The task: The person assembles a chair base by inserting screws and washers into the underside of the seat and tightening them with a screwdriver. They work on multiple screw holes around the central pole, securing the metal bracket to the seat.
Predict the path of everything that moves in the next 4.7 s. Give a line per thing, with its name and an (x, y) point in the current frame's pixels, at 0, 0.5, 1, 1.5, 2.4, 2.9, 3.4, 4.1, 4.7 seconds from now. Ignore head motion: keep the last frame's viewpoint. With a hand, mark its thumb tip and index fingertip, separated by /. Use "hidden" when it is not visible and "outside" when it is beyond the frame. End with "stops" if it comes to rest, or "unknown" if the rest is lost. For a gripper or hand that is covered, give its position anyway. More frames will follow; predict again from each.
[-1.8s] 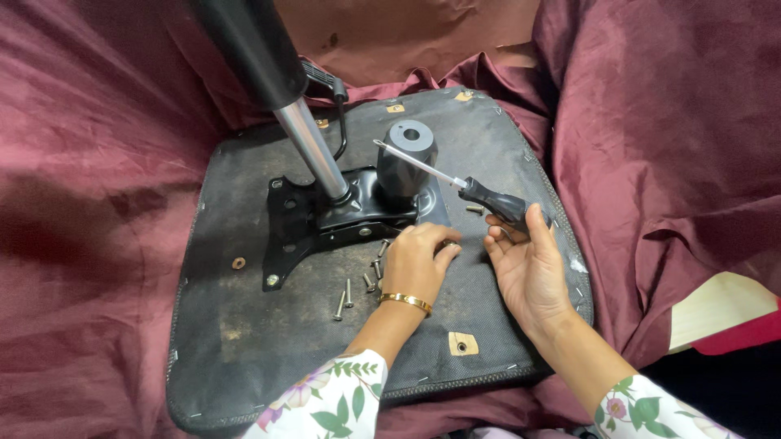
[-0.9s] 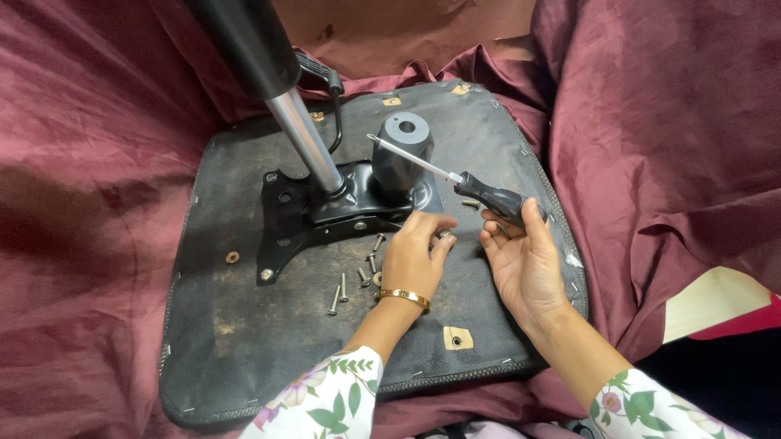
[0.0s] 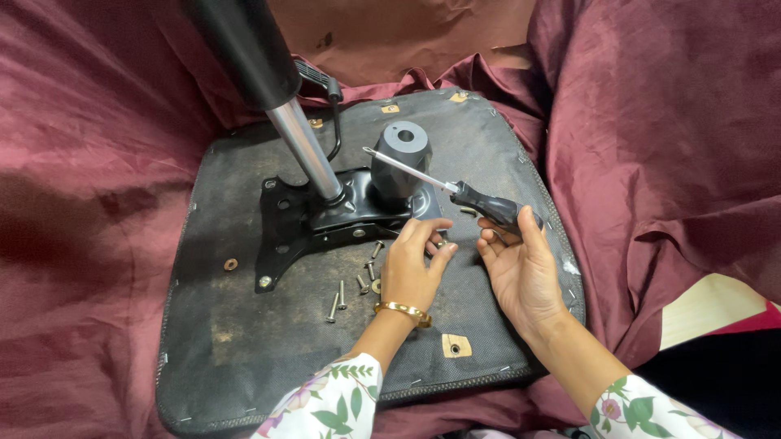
black-handled screwdriver: (463, 193) (463, 193) (464, 196) (463, 199) (461, 216) (499, 281) (492, 266) (544, 200) (504, 195)
right hand: (530, 207)/(502, 211) (530, 207)/(500, 213) (531, 209)/(502, 214) (531, 209)/(502, 215) (547, 211)/(510, 220) (571, 213)/(525, 219) (579, 218)/(529, 210) (704, 158)/(617, 149) (614, 134)/(548, 129)

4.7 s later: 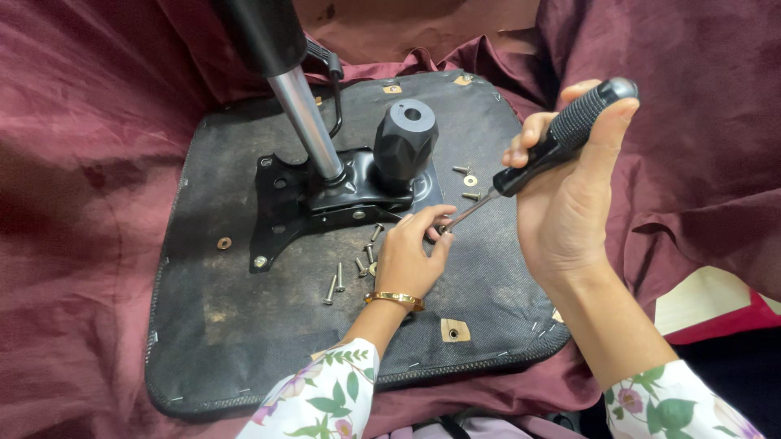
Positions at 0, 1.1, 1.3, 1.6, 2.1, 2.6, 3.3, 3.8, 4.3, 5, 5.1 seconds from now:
black-handled screwdriver: (515, 178) (471, 180) (430, 199) (441, 172) (440, 144) (451, 138) (458, 160) (467, 164) (476, 177) (448, 183) (455, 182)
left hand: (450, 237)/(451, 208) (449, 234)/(446, 215) (444, 233)/(435, 222) (451, 236)/(447, 219) (447, 233)/(441, 224) (456, 231)/(446, 224) (457, 231)/(449, 223) (458, 233)/(451, 226) (458, 236)/(450, 228) (452, 239)/(441, 217) (453, 240)/(441, 219)
right hand: (637, 116)/(564, 111) (496, 179)/(469, 151) (418, 233)/(411, 185) (447, 154)/(462, 99) (397, 145)/(410, 100) (414, 136)/(426, 92) (454, 104)/(434, 69) (474, 84)/(457, 57) (444, 88)/(479, 83) (415, 130)/(427, 76) (420, 123)/(444, 83)

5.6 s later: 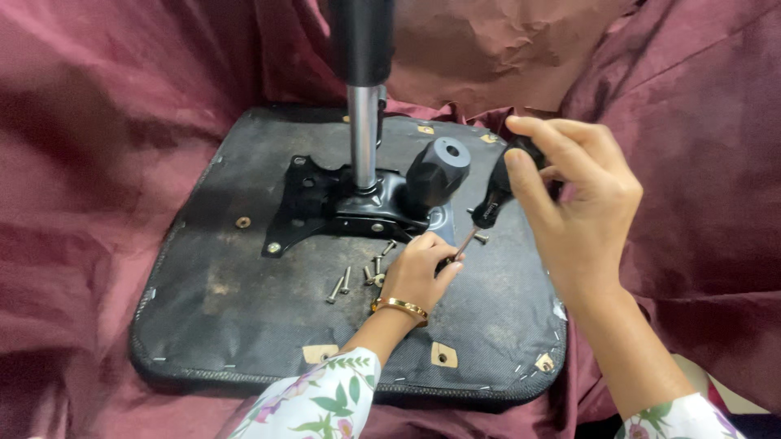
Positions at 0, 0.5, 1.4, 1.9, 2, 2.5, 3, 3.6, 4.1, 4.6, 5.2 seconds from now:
black-handled screwdriver: (489, 210) (487, 211) (486, 192) (481, 190) (482, 192) stops
left hand: (460, 267)/(456, 259) (465, 264)/(461, 257) (465, 259)/(465, 254) stops
right hand: (507, 148)/(513, 114) (516, 176)/(510, 140) (524, 163)/(513, 114) (518, 157)/(513, 114) (511, 150)/(514, 112) (528, 153)/(526, 116) (530, 158)/(523, 124) (514, 162)/(514, 128) (497, 149)/(524, 120) (504, 153)/(525, 122) (536, 160)/(523, 128)

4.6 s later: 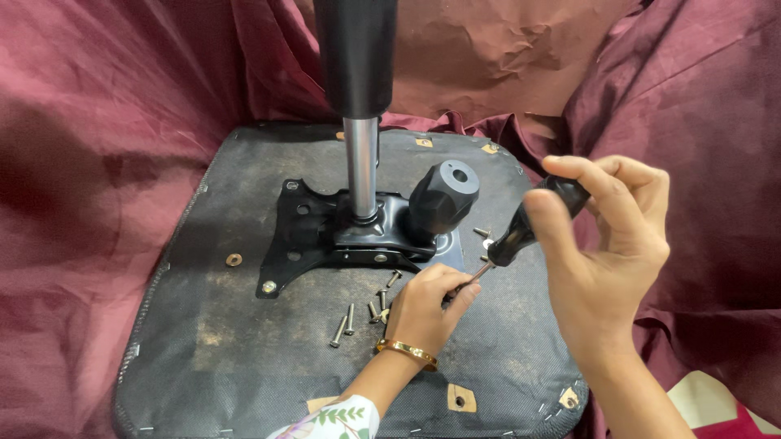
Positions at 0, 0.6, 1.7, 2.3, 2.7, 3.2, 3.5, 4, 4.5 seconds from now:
right hand: (527, 192)/(550, 157) (566, 201)/(549, 164) (533, 193)/(534, 166) (569, 193)/(555, 153) (540, 185)/(551, 151) (522, 187)/(543, 150) (516, 194)/(529, 154) (540, 195)/(537, 156) (561, 205)/(560, 169)

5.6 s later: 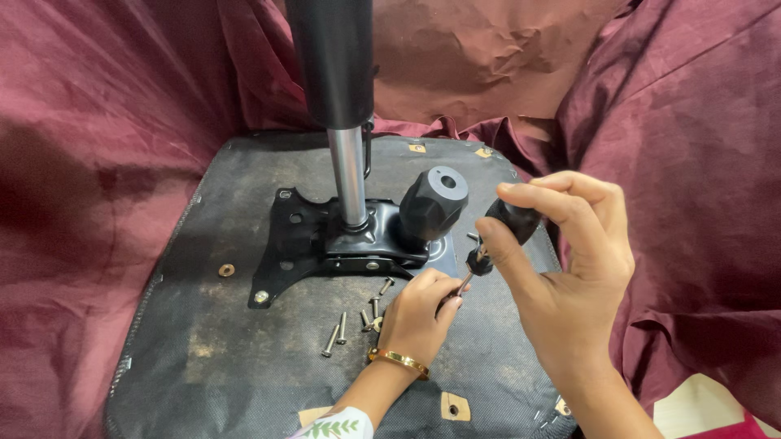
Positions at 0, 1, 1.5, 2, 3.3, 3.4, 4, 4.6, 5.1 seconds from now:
black-handled screwdriver: (482, 256) (486, 256) (487, 256) (477, 252) (487, 240) (488, 243) (539, 258) (547, 269) (550, 262)
right hand: (483, 224)/(511, 192) (538, 225)/(527, 179) (496, 221)/(536, 192) (521, 225)/(519, 186) (473, 193)/(490, 156) (469, 201)/(486, 164) (533, 245)/(535, 215) (515, 258)/(558, 248) (540, 281)/(535, 230)

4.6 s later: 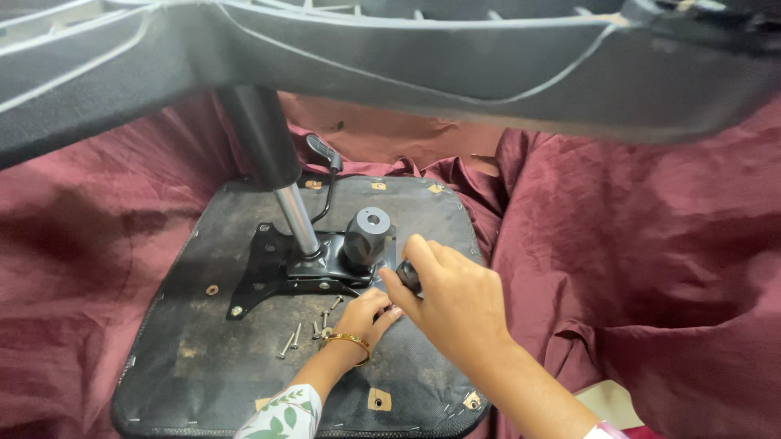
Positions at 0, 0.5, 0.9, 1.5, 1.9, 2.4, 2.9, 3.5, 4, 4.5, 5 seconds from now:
black-handled screwdriver: (406, 279) (400, 273) (406, 269) (378, 284) (391, 282) (386, 276) (365, 269) (354, 259) (347, 271) (370, 265) (397, 251)
left hand: (399, 312)/(397, 307) (395, 311)/(393, 304) (397, 307)/(396, 304) (404, 318)/(402, 315) (398, 313)/(396, 310) (395, 309)/(394, 304) (390, 306)/(389, 303) (386, 306)/(388, 303) (387, 308)/(388, 304) (384, 307)/(387, 304) (422, 269)/(403, 230)
right hand: (384, 272)/(415, 264) (393, 287)/(387, 251) (384, 268)/(411, 253) (368, 255)/(388, 243) (402, 269)/(424, 238) (391, 251)/(420, 231) (364, 253)/(390, 223) (353, 235)/(363, 217) (349, 288)/(340, 245) (371, 239)/(397, 218) (360, 237)/(381, 222)

